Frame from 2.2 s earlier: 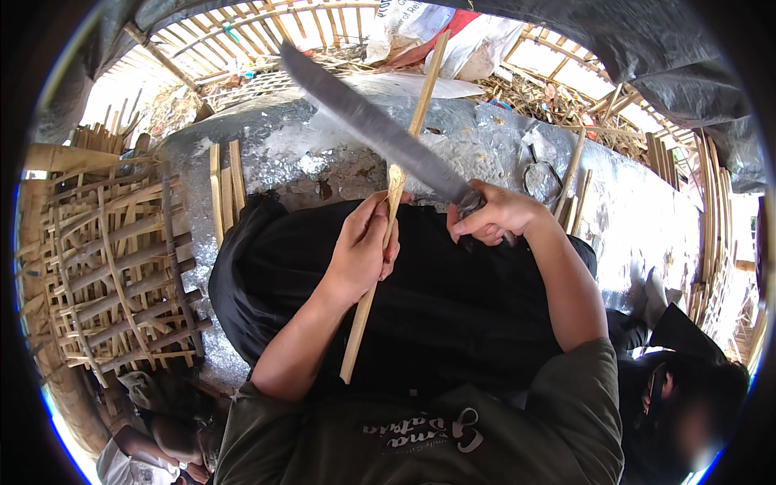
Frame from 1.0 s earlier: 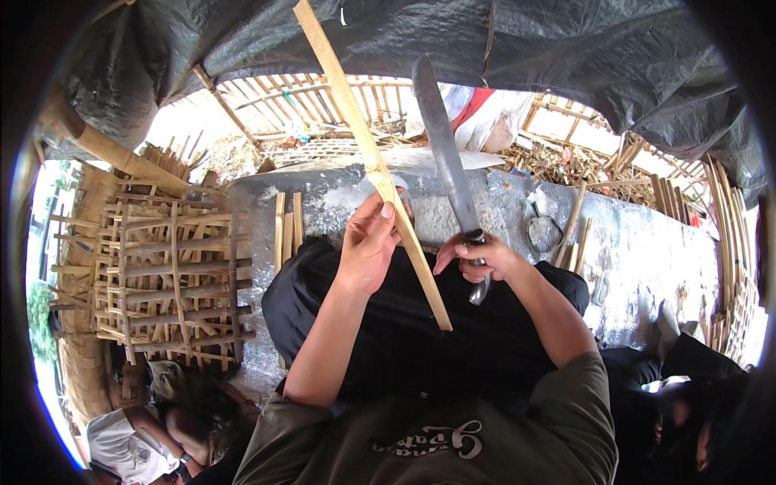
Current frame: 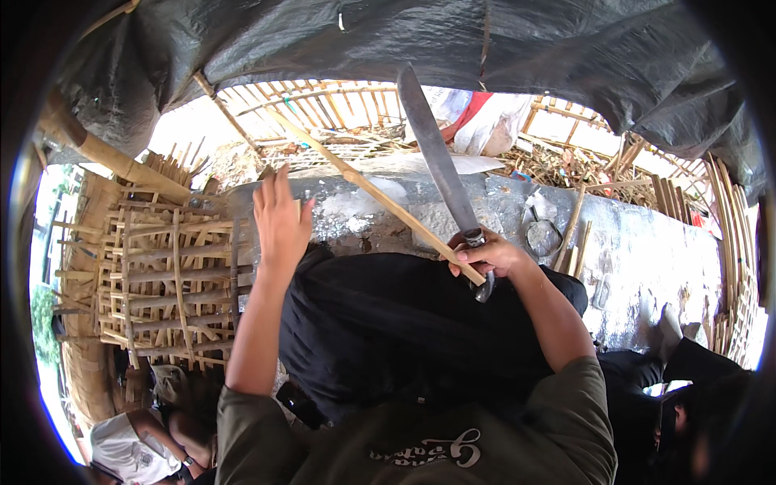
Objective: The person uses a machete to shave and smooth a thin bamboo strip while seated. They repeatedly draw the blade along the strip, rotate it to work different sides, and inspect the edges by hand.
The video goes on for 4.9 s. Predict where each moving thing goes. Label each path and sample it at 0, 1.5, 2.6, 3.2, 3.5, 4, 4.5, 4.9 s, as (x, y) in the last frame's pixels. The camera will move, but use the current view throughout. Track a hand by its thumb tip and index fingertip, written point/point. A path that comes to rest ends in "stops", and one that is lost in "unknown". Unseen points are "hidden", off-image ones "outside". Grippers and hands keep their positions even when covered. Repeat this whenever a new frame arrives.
machete: (445, 176) (506, 121) (418, 200) (470, 151) (444, 185) (425, 186) (418, 197) (440, 183)
thin bamboo strip: (361, 182) (423, 188) (444, 209) (460, 220) stops
left hand: (306, 201)/(291, 165) (417, 222)/(409, 238) (427, 242)/(431, 247) (435, 256)/(441, 264) (435, 254)/(444, 269) (437, 258)/(443, 269) (439, 267)/(442, 275) (436, 266)/(441, 271)
right hand: (459, 257)/(447, 257) (517, 186)/(524, 188) (485, 228)/(494, 224) (513, 202)/(520, 208) (498, 217)/(502, 216) (492, 226)/(498, 220) (495, 232)/(499, 224) (509, 222)/(515, 212)

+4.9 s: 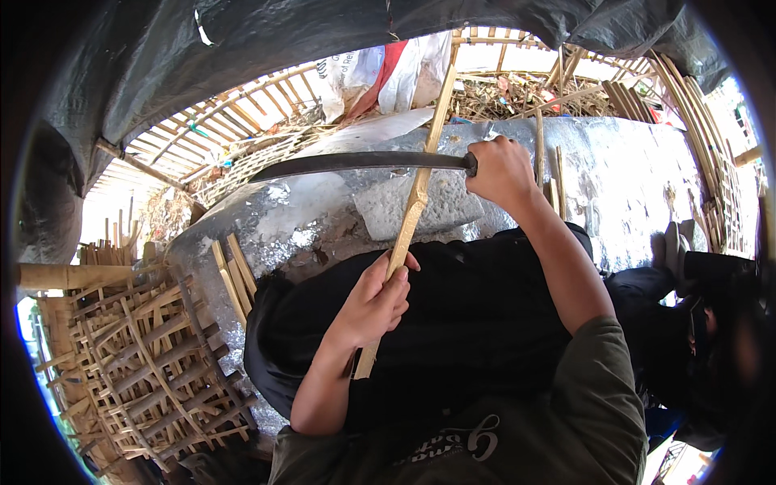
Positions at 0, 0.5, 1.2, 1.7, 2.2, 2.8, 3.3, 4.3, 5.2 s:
machete: (378, 159) (410, 124) (415, 136) (415, 135) (424, 127) (523, 62) (504, 37) (460, 55) (433, 65)
thin bamboo strip: (416, 206) (419, 211) (428, 219) (432, 224) (452, 232) (457, 232) (440, 212) (423, 206) (393, 206)
left hand: (410, 268)/(417, 270) (407, 274)/(418, 275) (411, 292)/(420, 290) (411, 296)/(419, 292) (427, 301)/(438, 298) (427, 300)/(439, 290) (415, 279)/(433, 282) (402, 277)/(405, 293) (388, 256)/(395, 265)
right hand: (474, 178)/(478, 165) (490, 161)/(493, 156) (513, 160)/(513, 156) (519, 146)/(517, 139) (530, 154)/(528, 142) (583, 107)/(584, 100) (520, 111)/(528, 116) (519, 127)/(527, 127) (481, 137)/(490, 140)

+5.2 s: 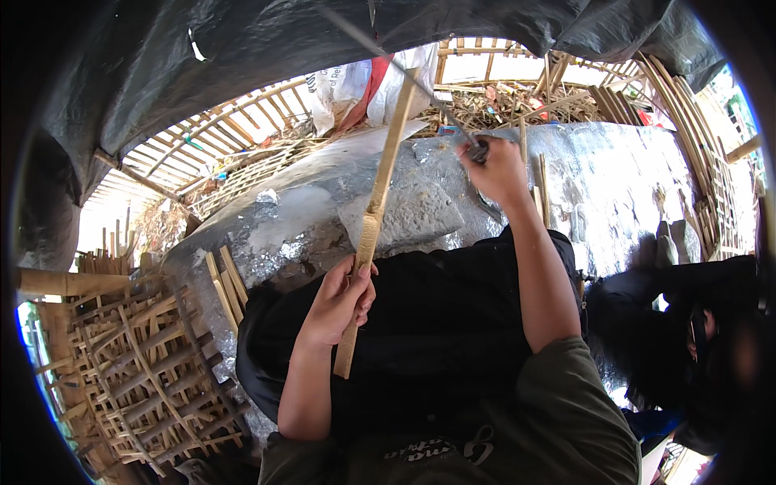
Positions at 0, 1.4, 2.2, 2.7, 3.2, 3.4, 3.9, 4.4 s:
machete: (412, 80) (328, 184) (338, 156) (328, 201) (376, 133) (390, 119) (423, 87) (467, 73)
thin bamboo strip: (372, 218) (364, 229) (366, 227) (372, 229) (378, 238) (394, 241) (400, 251) (397, 251)
left hand: (368, 266)/(375, 275) (374, 273)/(364, 289) (378, 279)/(362, 294) (380, 281)/(364, 296) (384, 299)/(367, 309) (394, 297)/(377, 306) (395, 307)/(376, 311) (390, 313)/(373, 317)
right hand: (459, 150)/(469, 151) (427, 196)/(425, 184) (438, 182)/(433, 170) (426, 193)/(422, 181) (454, 162)/(453, 152) (467, 154)/(467, 148) (485, 146)/(492, 140) (505, 139)/(512, 139)

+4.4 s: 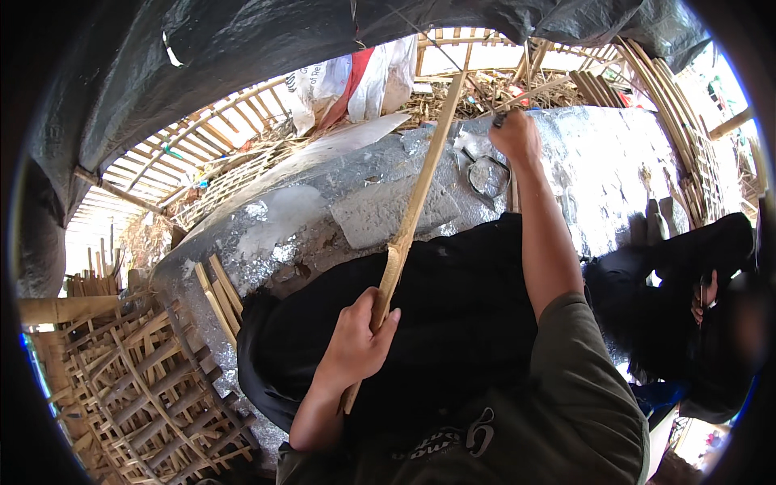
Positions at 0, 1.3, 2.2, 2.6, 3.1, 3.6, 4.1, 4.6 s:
machete: (455, 64) (304, 238) (310, 201) (311, 208) (327, 174) (368, 122) (355, 135) (360, 125)
thin bamboo strip: (400, 245) (369, 238) (358, 230) (358, 229) (357, 234) (385, 239) (358, 234) (372, 238)
left hand: (398, 309)/(380, 315) (361, 272)/(377, 297) (356, 268)/(365, 293) (359, 274)/(367, 294) (355, 277)/(366, 296) (377, 284)/(379, 303) (369, 285)/(361, 300) (380, 290)/(367, 301)
right hand: (496, 128)/(502, 127) (406, 230)/(406, 218) (416, 204)/(417, 194) (419, 204)/(421, 196) (425, 181)/(429, 172) (442, 162)/(446, 154) (436, 170)/(438, 160) (441, 160)/(442, 153)

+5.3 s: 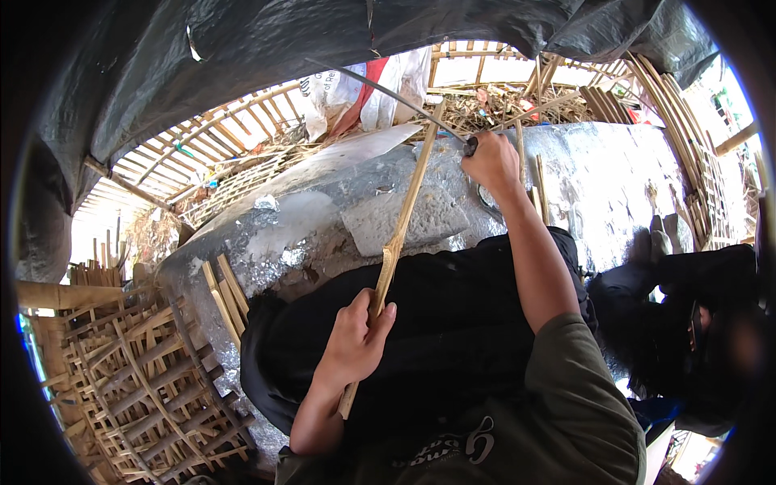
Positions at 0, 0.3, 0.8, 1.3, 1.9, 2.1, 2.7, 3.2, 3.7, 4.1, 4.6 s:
machete: (400, 99) (432, 79) (409, 95) (333, 218) (379, 134) (381, 123) (409, 112) (436, 99) (409, 118) (447, 79) (458, 61)
thin bamboo strip: (393, 250) (402, 253) (369, 236) (377, 239) (385, 243) (386, 245) (406, 249) (399, 251) (388, 246) (376, 234) (380, 236)
left hand: (392, 306)/(378, 316) (396, 310)/(385, 320) (370, 281)/(368, 293) (380, 284)/(370, 295) (384, 292)/(372, 305) (386, 293)/(374, 306) (399, 301)/(384, 315) (389, 317)/(373, 317) (378, 317)/(366, 313) (376, 306)/(366, 300) (388, 296)/(371, 299)
right hand: (472, 157)/(475, 150) (480, 149)/(491, 148) (448, 155)/(459, 164) (424, 217)/(427, 206) (460, 172)/(463, 162) (462, 167)/(466, 158) (482, 162)/(486, 153) (489, 154)/(490, 147) (480, 157)/(479, 150) (501, 150)/(507, 147) (491, 133)/(499, 134)

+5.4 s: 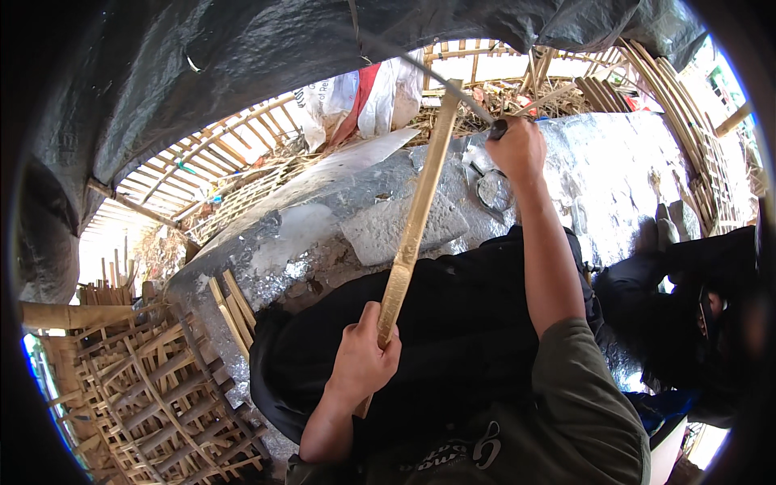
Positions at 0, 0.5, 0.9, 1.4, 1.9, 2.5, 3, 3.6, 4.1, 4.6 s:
machete: (439, 79) (461, 64) (503, 59) (544, 79) (554, 83) (571, 89) (550, 86) (484, 71) (335, 198) (376, 133)
thin bamboo strip: (405, 257) (411, 261) (401, 247) (435, 261) (443, 264) (443, 269) (396, 257) (386, 251) (373, 249) (395, 256)
left hand: (395, 326)/(383, 324) (398, 331)/(388, 329) (400, 318)/(387, 313) (422, 330)/(402, 326) (422, 333)/(405, 327) (422, 333)/(403, 332) (401, 315)/(383, 318) (398, 306)/(383, 314) (382, 297)/(372, 307) (395, 322)/(381, 321)
right hand: (495, 140)/(496, 129) (508, 132)/(512, 127) (512, 122)/(518, 126) (518, 107)/(508, 116) (526, 109)/(513, 112) (530, 114)/(529, 116) (513, 116)/(512, 113) (485, 128)/(493, 134) (415, 200)/(428, 198) (456, 163)/(457, 158)

